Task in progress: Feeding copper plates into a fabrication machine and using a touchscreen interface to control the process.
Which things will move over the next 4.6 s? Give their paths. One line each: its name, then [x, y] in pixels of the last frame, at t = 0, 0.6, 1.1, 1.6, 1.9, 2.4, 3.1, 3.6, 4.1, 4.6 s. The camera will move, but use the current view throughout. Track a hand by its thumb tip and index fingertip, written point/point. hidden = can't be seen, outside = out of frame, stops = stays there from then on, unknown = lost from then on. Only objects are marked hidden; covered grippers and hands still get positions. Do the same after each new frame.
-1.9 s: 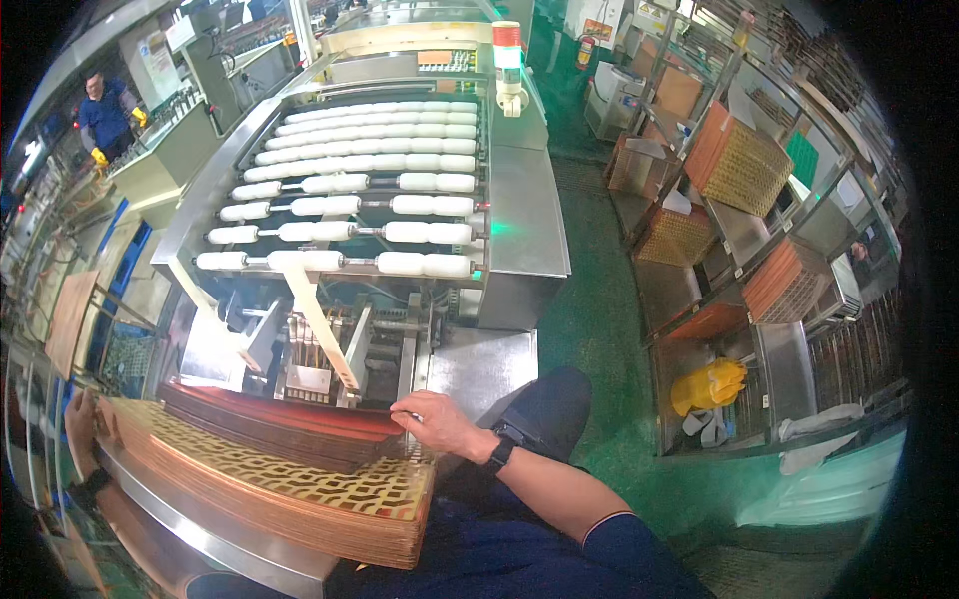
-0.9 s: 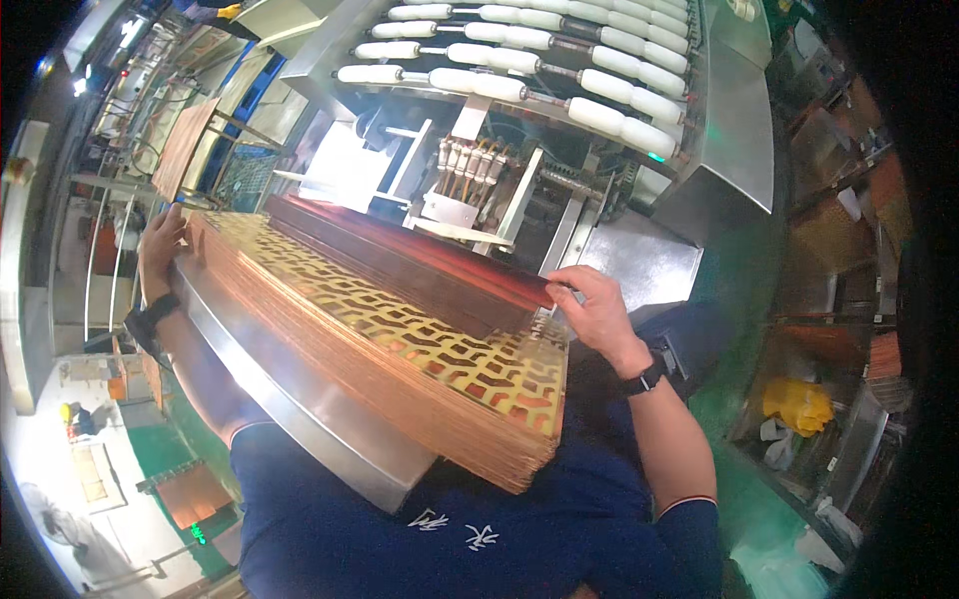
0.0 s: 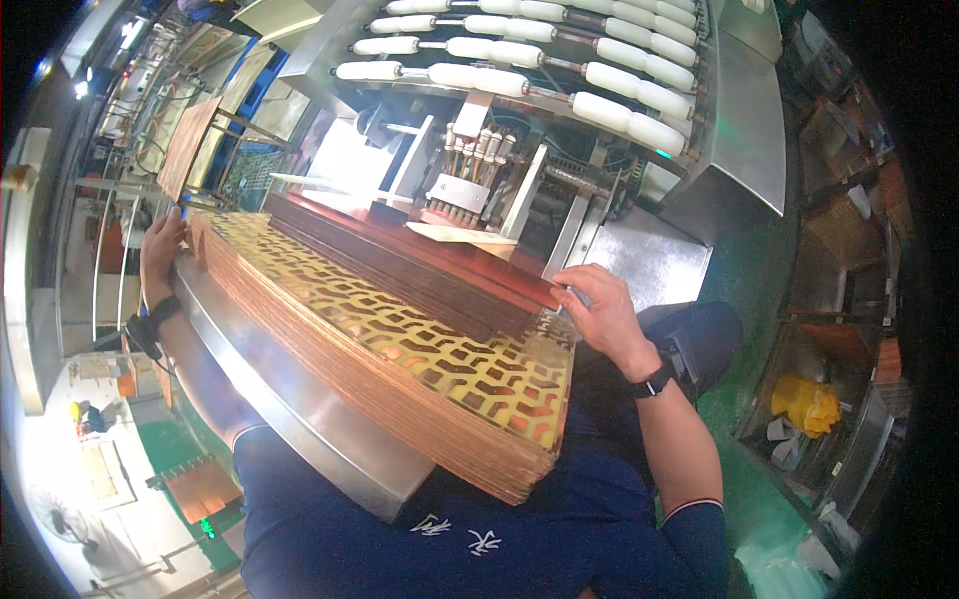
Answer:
thin copper sheet: [424, 243] [488, 111] stops
thin copper sheet: hidden hidden [424, 242] [425, 251] [440, 229] [437, 221] [458, 231] [452, 227] stops
left hand: [173, 208]/[182, 216] [170, 206]/[179, 213] [166, 208]/[177, 217] [167, 210]/[176, 218] [171, 211]/[179, 217] [173, 210]/[179, 215] [181, 212]/[191, 226] [183, 209]/[192, 222] stops
right hand: [557, 292]/[561, 282] [566, 275]/[572, 260] [542, 302]/[540, 293] [548, 285]/[543, 279] [565, 270]/[567, 265] [562, 269]/[564, 261] [558, 275]/[559, 266] [553, 276]/[554, 267] [541, 275]/[541, 265] [541, 275]/[541, 266]

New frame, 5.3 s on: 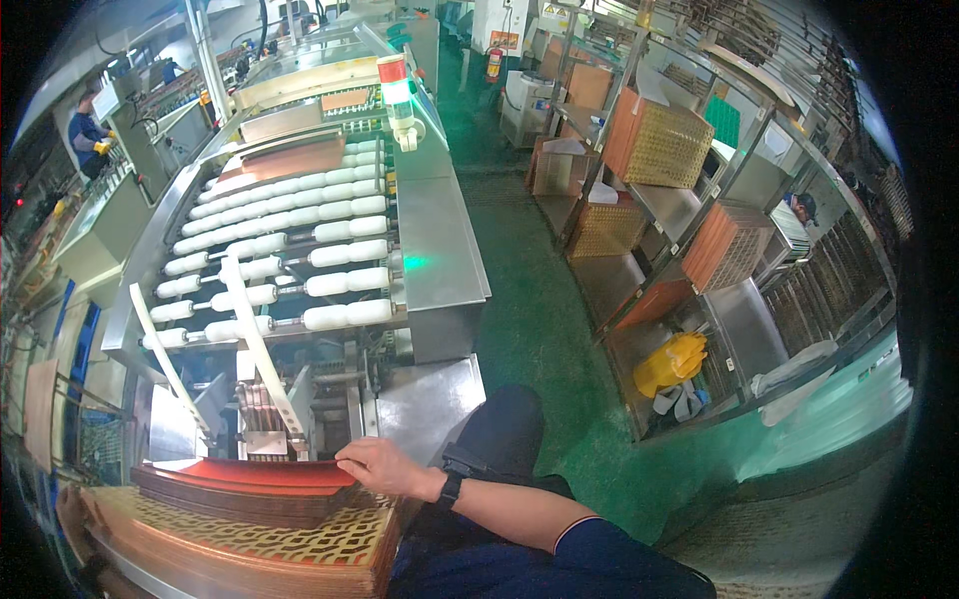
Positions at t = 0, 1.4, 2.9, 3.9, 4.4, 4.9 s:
thin copper sheet: [262, 467] [227, 465] [213, 483] [258, 198] stops
thin copper sheet: hidden hidden hidden [251, 474] [261, 449] [263, 449]
right hand: [341, 465]/[340, 459] [348, 467]/[346, 459] [359, 465]/[355, 457] [350, 475]/[349, 473] [351, 447]/[352, 438] [357, 449]/[356, 444]

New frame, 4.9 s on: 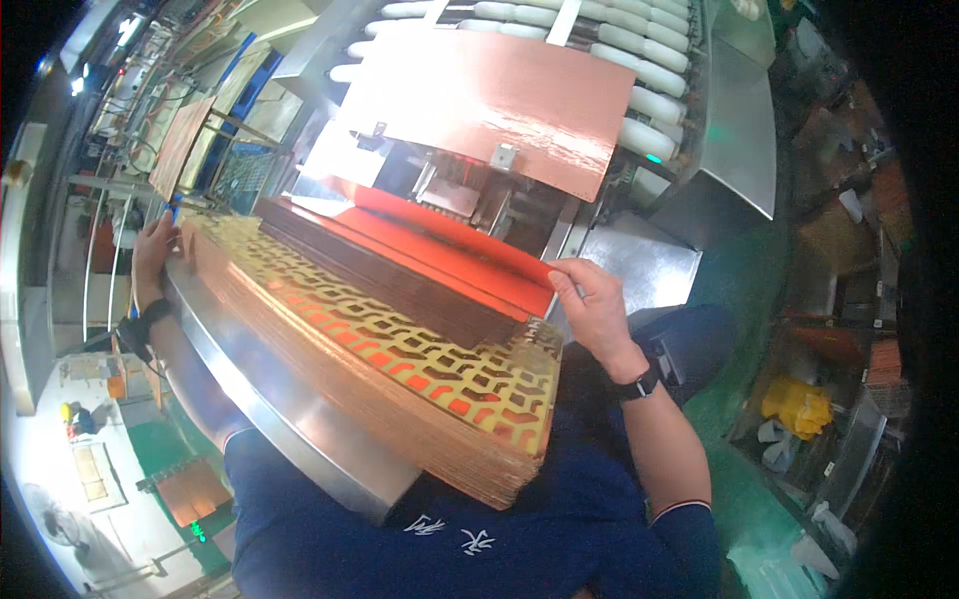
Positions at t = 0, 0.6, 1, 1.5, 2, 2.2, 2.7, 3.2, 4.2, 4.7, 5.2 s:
thin copper sheet: [439, 225] [442, 235] [443, 235] [435, 236] [436, 233] [438, 232] [436, 235] [440, 234] [439, 243] [427, 252] [417, 242]
right hand: [553, 277]/[552, 269] [541, 282]/[540, 272] [540, 282]/[539, 272] [532, 281]/[531, 272] [530, 280]/[530, 269] [532, 279]/[532, 269] [532, 283]/[532, 274] [537, 283]/[534, 273] [519, 281]/[518, 270] [508, 280]/[512, 274] [516, 280]/[520, 272]

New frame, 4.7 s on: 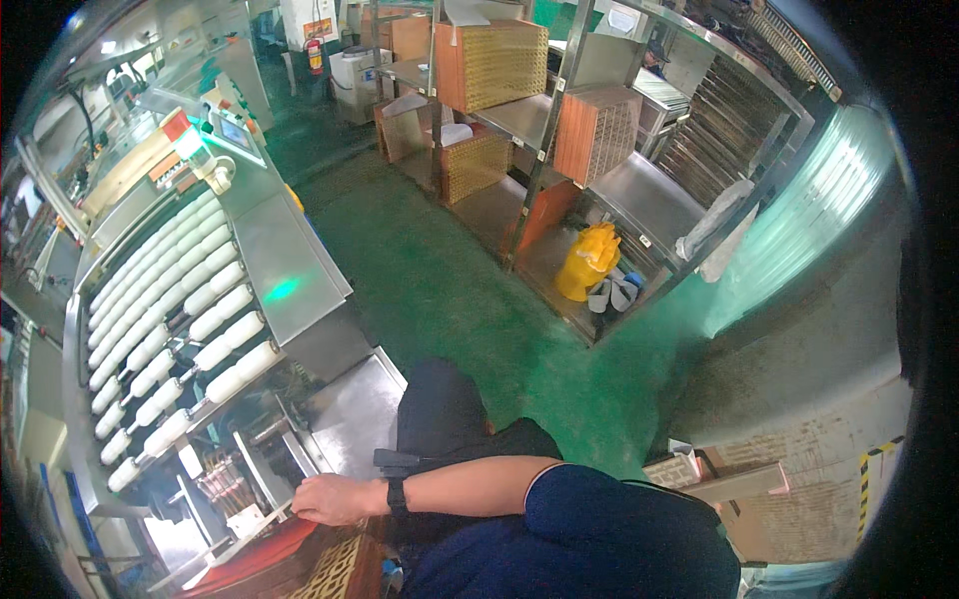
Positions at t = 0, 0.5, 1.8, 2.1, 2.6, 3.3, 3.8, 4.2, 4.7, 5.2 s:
thin copper sheet: [252, 553] [234, 553] [107, 297] stops
thin copper sheet: hidden hidden [247, 554] [245, 563] [230, 540] [249, 545] [243, 551] [238, 556] [241, 555] [237, 562]
right hand: [303, 518]/[302, 512] [305, 513]/[303, 507] [316, 513]/[317, 511] [314, 520]/[316, 518] [300, 501]/[297, 494] [306, 505]/[303, 499] [305, 510]/[303, 505] stops

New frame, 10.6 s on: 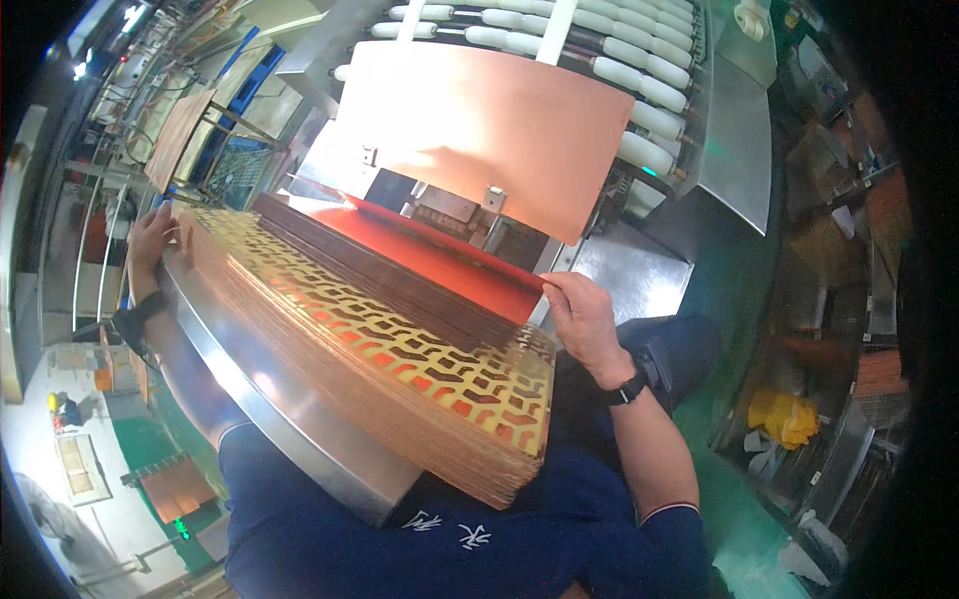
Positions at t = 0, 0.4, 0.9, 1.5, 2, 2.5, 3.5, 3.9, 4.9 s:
thin copper sheet: [432, 240] [430, 246] [434, 242] [431, 244] [431, 238] [431, 244] [628, 90] [868, 196] hidden
left hand: [164, 202]/[173, 211] [164, 203]/[172, 212] [161, 206]/[171, 213] [167, 205]/[176, 215] [163, 207]/[173, 216] [165, 206]/[175, 213] [181, 287]/[198, 281] [475, 439]/[469, 430] [749, 260]/[735, 257]
right hand: [546, 289]/[548, 281] [546, 293]/[546, 284] [539, 290]/[541, 282] [533, 294]/[535, 283] [535, 294]/[537, 283] [534, 296]/[534, 282] [802, 303]/[803, 283] [874, 359]/[878, 337] unknown

